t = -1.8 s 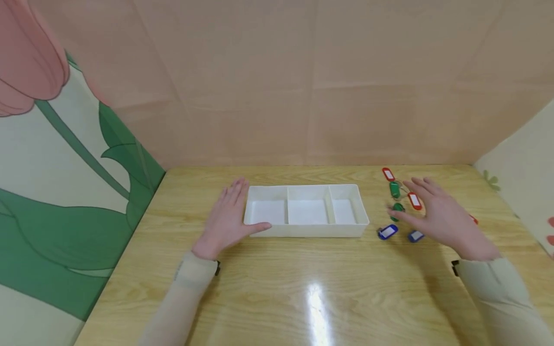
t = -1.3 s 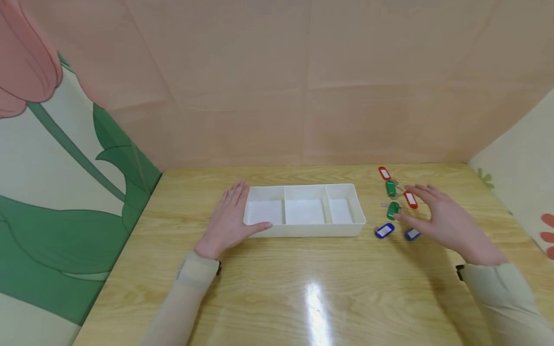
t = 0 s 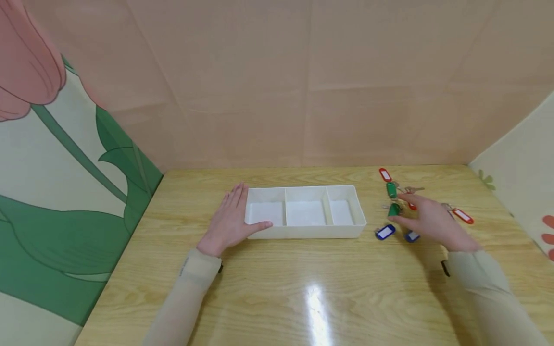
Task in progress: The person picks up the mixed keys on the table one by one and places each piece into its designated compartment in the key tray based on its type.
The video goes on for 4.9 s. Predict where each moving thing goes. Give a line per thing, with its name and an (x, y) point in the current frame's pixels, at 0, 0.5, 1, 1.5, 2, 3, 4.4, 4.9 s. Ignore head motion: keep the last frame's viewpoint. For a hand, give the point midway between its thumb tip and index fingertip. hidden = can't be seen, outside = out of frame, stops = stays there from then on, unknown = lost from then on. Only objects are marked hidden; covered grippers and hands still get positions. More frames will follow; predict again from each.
key with green tag: (394, 210) (394, 210) (394, 211) (399, 214) (395, 212) (392, 199) (379, 191) (376, 188)
right hand: (403, 207) (402, 209) (402, 211) (404, 216) (409, 214) (406, 199) (394, 191) (391, 188)

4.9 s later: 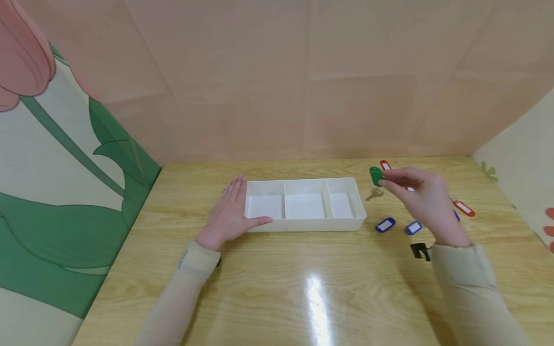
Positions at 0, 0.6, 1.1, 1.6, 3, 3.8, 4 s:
key with green tag: (377, 181) (370, 178) (362, 182) (350, 193) (342, 202) stops
right hand: (392, 181) (388, 178) (378, 180) (366, 189) (369, 178) (381, 178) (385, 178)

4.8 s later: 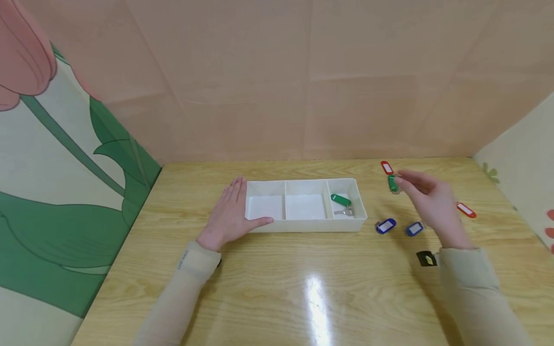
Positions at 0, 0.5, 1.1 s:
right hand: (409, 176) (418, 171) (416, 157)

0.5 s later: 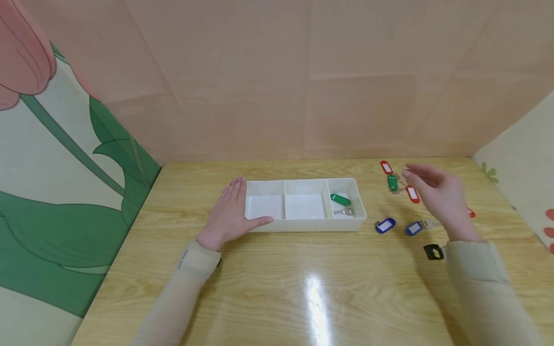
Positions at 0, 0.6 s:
right hand: (417, 171) (415, 157)

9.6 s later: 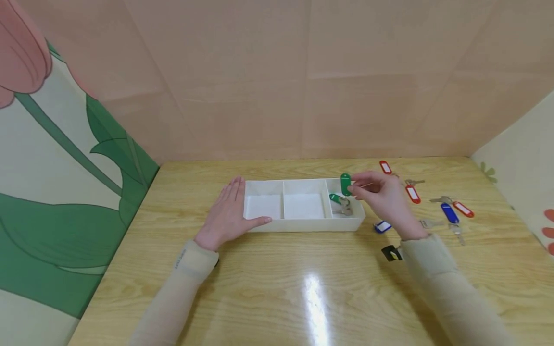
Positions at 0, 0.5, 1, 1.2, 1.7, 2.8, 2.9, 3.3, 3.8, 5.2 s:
key with green tag: (345, 189) (342, 188) (341, 201) stops
right hand: (360, 184) (356, 181) (361, 177) (363, 177) (369, 177) (386, 182) (388, 183) (393, 188) (394, 197) (398, 222)

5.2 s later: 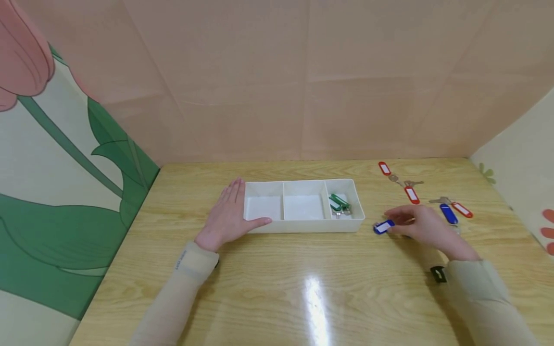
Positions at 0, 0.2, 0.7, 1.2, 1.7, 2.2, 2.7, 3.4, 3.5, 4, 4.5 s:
key with blue tag: (383, 227) (384, 226) (382, 226) (385, 225) (386, 222) (383, 221) (383, 214) (383, 212) (383, 212) (385, 208) (389, 204)
right hand: (397, 223) (397, 225) (397, 229) (397, 224) (399, 218) (397, 216) (399, 209) (400, 206) (400, 206) (404, 203) (407, 197)

